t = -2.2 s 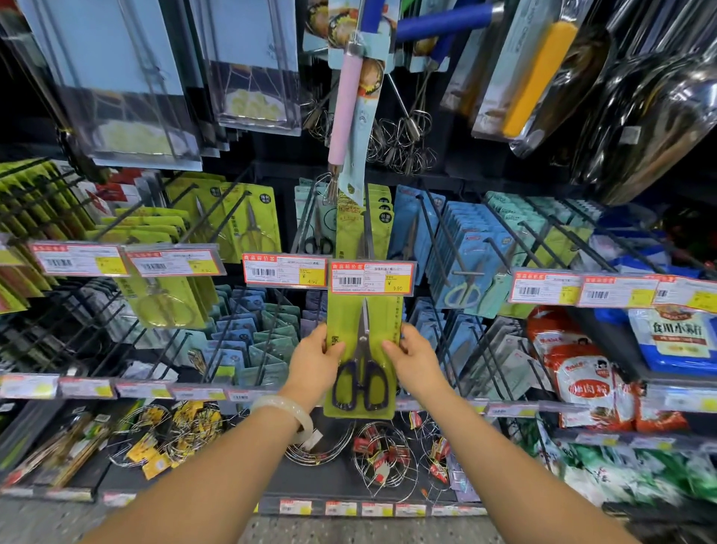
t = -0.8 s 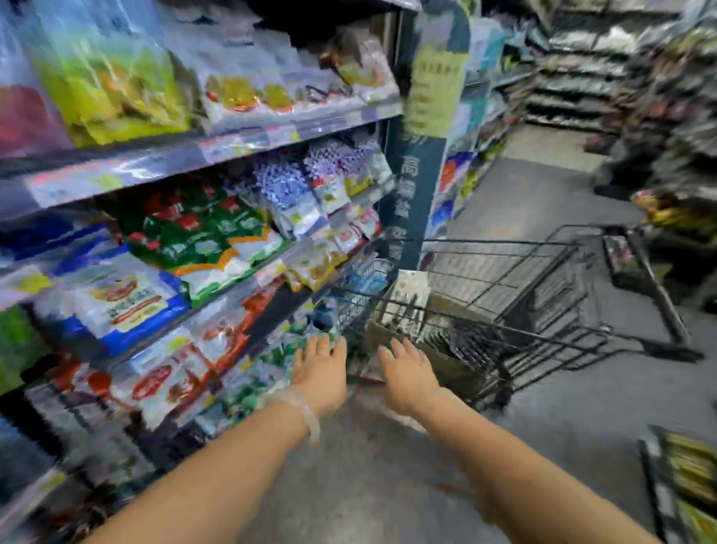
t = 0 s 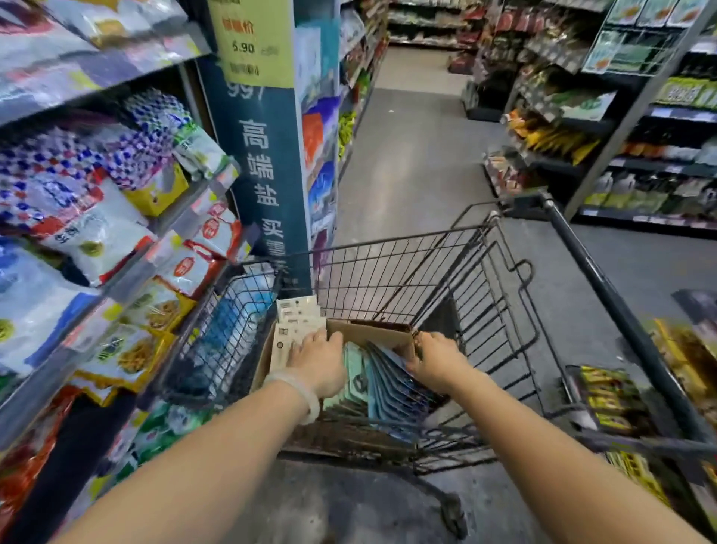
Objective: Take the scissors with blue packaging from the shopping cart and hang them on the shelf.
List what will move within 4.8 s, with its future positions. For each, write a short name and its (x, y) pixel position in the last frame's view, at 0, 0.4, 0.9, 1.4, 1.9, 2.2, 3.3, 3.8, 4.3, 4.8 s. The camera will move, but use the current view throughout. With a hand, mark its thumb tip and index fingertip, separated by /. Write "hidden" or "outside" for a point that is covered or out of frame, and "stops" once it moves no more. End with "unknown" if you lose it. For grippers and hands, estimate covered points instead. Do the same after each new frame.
scissors in blue packaging: (401, 370) (398, 359) (396, 360) (364, 368) (346, 362) (342, 358) hidden hidden hidden hidden
scissors in blue packaging: hidden hidden hidden (400, 349) (398, 353) (391, 351) outside hidden hidden hidden
left hand: (344, 366)/(337, 336) (366, 364)/(364, 362) (396, 352)/(392, 358) (361, 367)/(354, 375) (343, 362)/(339, 370) (336, 362)/(336, 364) unknown
right hand: (406, 361)/(416, 342) (409, 358)/(414, 356) (391, 368)/(412, 374) (394, 370)/(405, 374) (392, 375)/(407, 379) (392, 375)/(396, 381) outside unknown

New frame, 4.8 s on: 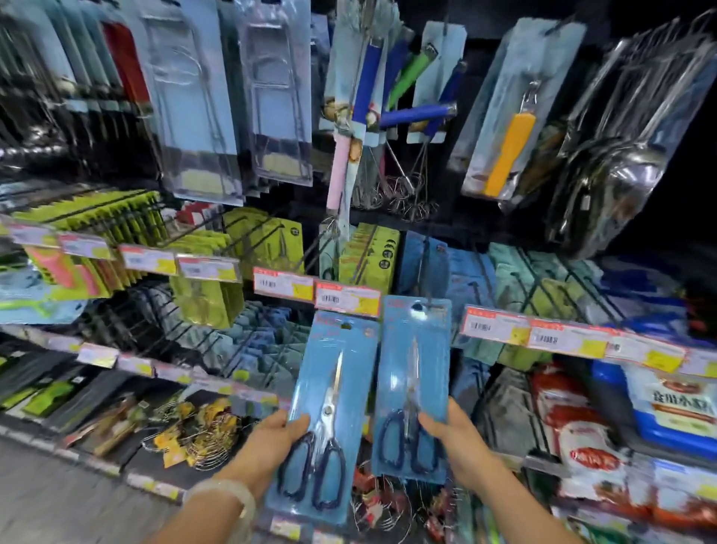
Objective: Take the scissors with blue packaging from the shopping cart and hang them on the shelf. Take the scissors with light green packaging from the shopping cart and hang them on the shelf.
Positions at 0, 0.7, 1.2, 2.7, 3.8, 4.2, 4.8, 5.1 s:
scissors in blue packaging: (328, 415) (326, 417) (344, 413) (410, 387) (416, 367) hidden hidden hidden
scissors in blue packaging: (412, 388) (407, 387) (416, 372) (427, 303) hidden hidden hidden hidden
left hand: (307, 419)/(315, 421) (309, 422)/(318, 422) (327, 414)/(335, 415) (392, 396)/(391, 395) (577, 511)/(581, 449) outside unknown
right hand: (414, 412)/(415, 394) (401, 416)/(404, 398) (419, 384)/(425, 386) (427, 387)/(426, 387) (612, 536)/(628, 511) outside unknown

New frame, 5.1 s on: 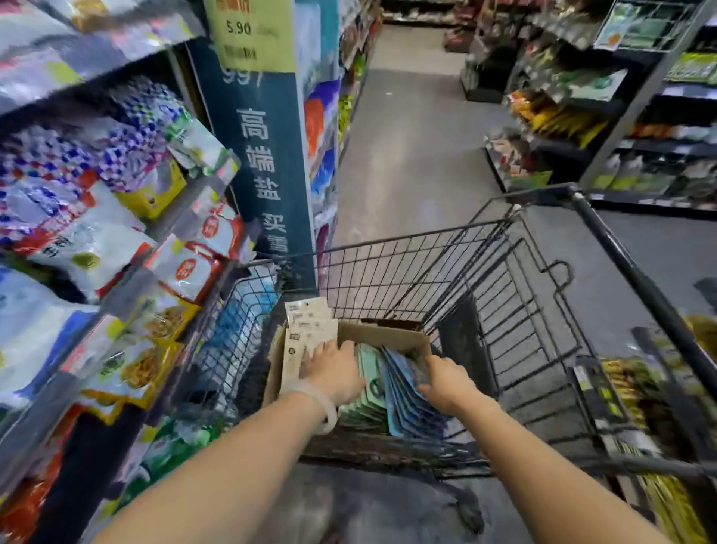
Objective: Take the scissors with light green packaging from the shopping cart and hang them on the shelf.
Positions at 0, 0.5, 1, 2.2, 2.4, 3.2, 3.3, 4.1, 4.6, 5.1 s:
scissors in blue packaging: (408, 379) (412, 369) (408, 372) (354, 378) (355, 361) (151, 399) (75, 489) hidden hidden hidden
scissors in blue packaging: hidden hidden hidden (407, 370) (404, 354) (220, 334) (164, 392) hidden hidden hidden
left hand: (365, 375)/(349, 343) (385, 378)/(370, 359) (401, 369)/(393, 377) (348, 370)/(337, 380) (348, 359)/(349, 360) (141, 414)/(143, 408) (59, 517)/(64, 498) unknown
right hand: (415, 382)/(424, 363) (413, 379)/(424, 378) (403, 387)/(413, 389) (401, 387)/(412, 392) (408, 377)/(404, 371) (242, 359)/(229, 347) (193, 415)/(177, 401) unknown

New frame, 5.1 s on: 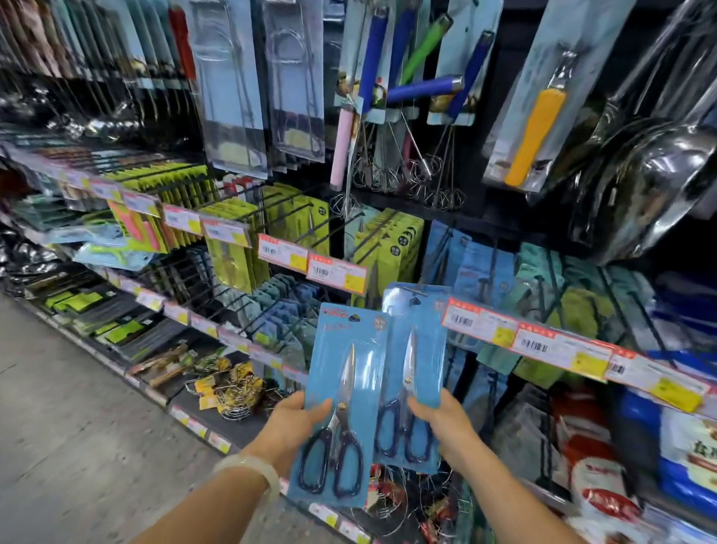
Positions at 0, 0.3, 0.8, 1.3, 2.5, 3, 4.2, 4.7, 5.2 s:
scissors in blue packaging: (342, 404) (345, 402) (390, 377) (400, 368) (409, 330) stops
scissors in blue packaging: (409, 379) (413, 350) (420, 292) hidden hidden hidden hidden hidden hidden
left hand: (331, 404)/(335, 400) (331, 402)/(340, 400) (375, 371)/(371, 371) (385, 359)/(381, 363) (476, 479)/(482, 454) outside unknown
right hand: (408, 397)/(411, 388) (416, 374)/(428, 387) (409, 368)/(408, 359) (418, 357)/(421, 357) (508, 514)/(535, 500) outside unknown

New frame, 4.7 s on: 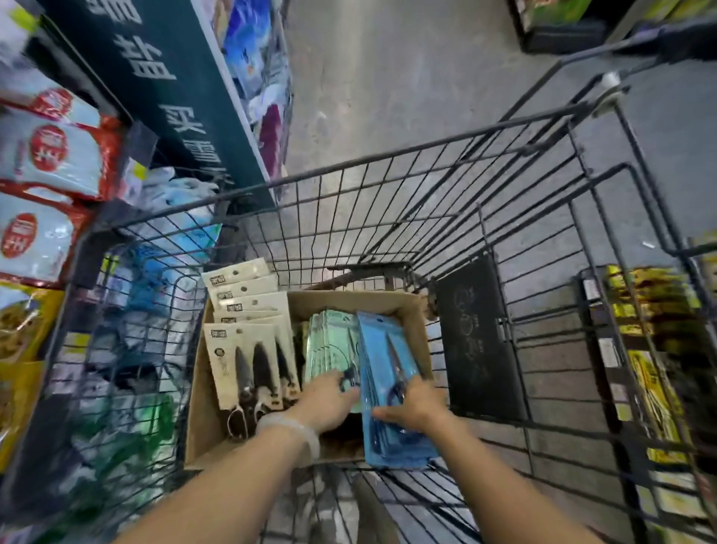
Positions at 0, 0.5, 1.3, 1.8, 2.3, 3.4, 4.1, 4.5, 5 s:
scissors in blue packaging: (392, 376) (353, 369) (310, 369) outside hidden hidden hidden hidden hidden
scissors in blue packaging: hidden (398, 379) (384, 364) (119, 422) hidden hidden hidden hidden hidden
left hand: (357, 380)/(337, 369) (348, 389)/(326, 390) (318, 386)/(308, 370) outside unknown
right hand: (371, 409)/(401, 387) (389, 390)/(407, 378) (385, 374)/(392, 362) (145, 432)/(123, 424) unknown

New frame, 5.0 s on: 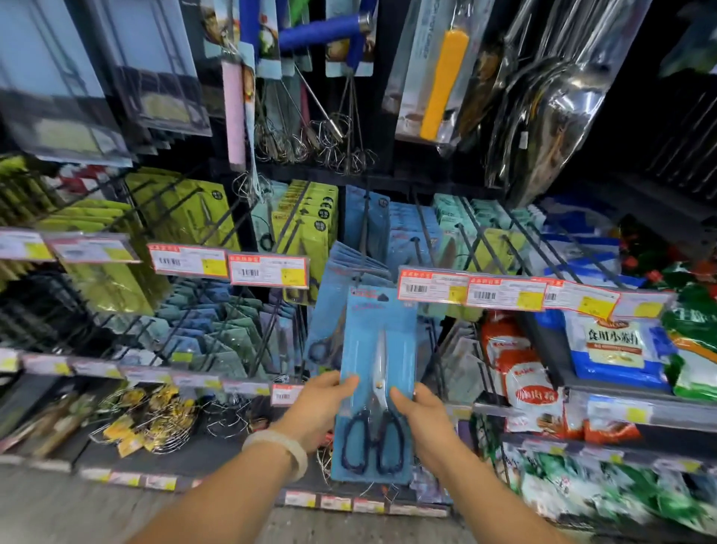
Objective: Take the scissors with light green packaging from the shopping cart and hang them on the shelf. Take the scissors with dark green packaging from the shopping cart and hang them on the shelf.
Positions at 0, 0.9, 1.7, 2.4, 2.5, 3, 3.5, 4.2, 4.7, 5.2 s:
scissors in blue packaging: (379, 384) (328, 381) (321, 375) (313, 359) (316, 365) (340, 398) (351, 365) (355, 326) (349, 326) hidden
left hand: (359, 370)/(365, 385) (306, 372)/(310, 374) (294, 364)/(304, 371) (286, 354)/(294, 355) (293, 359)/(301, 361) (315, 398)/(322, 396) (327, 362)/(330, 361) (337, 324)/(329, 341) (496, 434)/(494, 406) outside
right hand: (386, 390)/(383, 382) (366, 421)/(360, 413) (356, 398)/(337, 413) (367, 427)/(357, 425) (370, 431)/(366, 431) (369, 403)/(362, 395) (374, 363)/(374, 366) (378, 328)/(386, 333) (508, 438)/(516, 434) outside

